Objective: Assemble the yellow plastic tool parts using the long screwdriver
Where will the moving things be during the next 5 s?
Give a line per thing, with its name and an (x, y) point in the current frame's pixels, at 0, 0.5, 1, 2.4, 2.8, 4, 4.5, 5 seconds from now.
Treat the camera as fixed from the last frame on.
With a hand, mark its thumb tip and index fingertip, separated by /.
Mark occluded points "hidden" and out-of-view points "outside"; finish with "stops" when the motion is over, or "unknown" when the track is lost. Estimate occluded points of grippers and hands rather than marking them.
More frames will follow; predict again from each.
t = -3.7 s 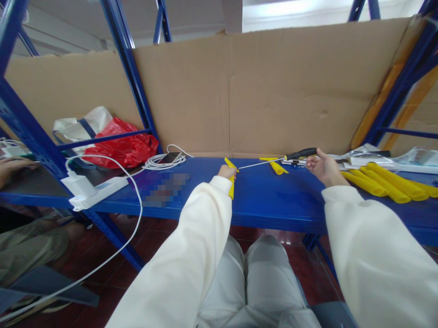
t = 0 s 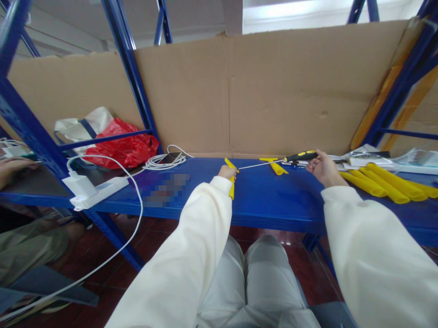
long black and yellow screwdriver: (286, 159) (286, 158) (285, 159) (285, 160) (286, 162) (286, 161) (288, 163) (292, 173)
right hand: (311, 144)/(317, 156) (313, 143)/(315, 156) (311, 142)/(316, 155) (306, 144)/(316, 156) (307, 146)/(317, 158) (307, 147)/(311, 155) (311, 154)/(315, 156) (314, 168)/(312, 176)

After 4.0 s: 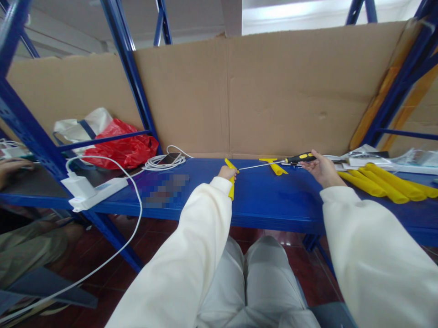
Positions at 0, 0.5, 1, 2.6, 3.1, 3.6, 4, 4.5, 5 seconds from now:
long black and yellow screwdriver: (285, 161) (287, 163) (291, 174) stops
yellow T-shaped tool with handle: (233, 179) (233, 179) (233, 178) (246, 173) (249, 169) (252, 169) (255, 168) stops
left hand: (237, 172)/(239, 173) (237, 173)/(238, 172) (237, 173)/(238, 172) (243, 182)/(251, 169) (248, 179)/(257, 167) (249, 179)/(258, 168) (250, 177)/(259, 169) (252, 177)/(262, 169) (251, 177)/(263, 170)
right hand: (306, 148)/(311, 155) (311, 154)/(315, 156) (313, 168)/(312, 176) (300, 168)/(299, 166) unknown

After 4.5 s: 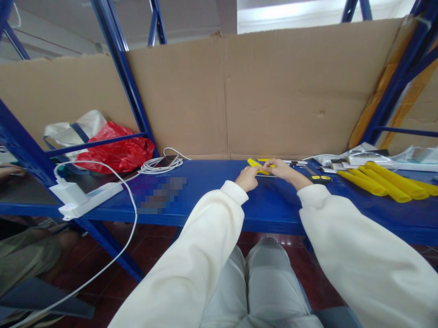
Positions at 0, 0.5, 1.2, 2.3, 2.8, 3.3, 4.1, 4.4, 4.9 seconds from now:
yellow T-shaped tool with handle: (255, 169) (257, 168) (257, 169) (257, 171) (247, 173) stops
left hand: (251, 178)/(261, 169) (251, 178)/(262, 171) (251, 177)/(261, 168) (250, 182)/(264, 170) (251, 174)/(252, 159) stops

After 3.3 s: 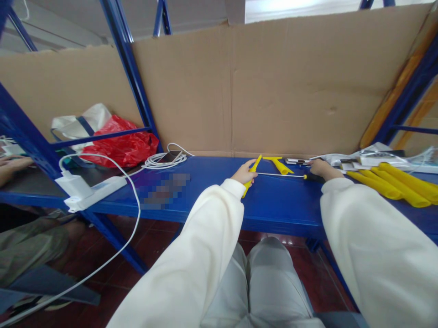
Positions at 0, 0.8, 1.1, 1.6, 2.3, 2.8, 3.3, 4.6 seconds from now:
yellow T-shaped tool with handle: (252, 173) (253, 173) (252, 173) (252, 174) (253, 175) (257, 177) stops
left hand: (257, 175)/(256, 160) (258, 176)/(257, 160) (258, 176)/(258, 160) (256, 176)/(256, 160) (262, 170)/(257, 156) (265, 175)/(265, 162) (266, 175)/(265, 163) (270, 176)/(269, 162)

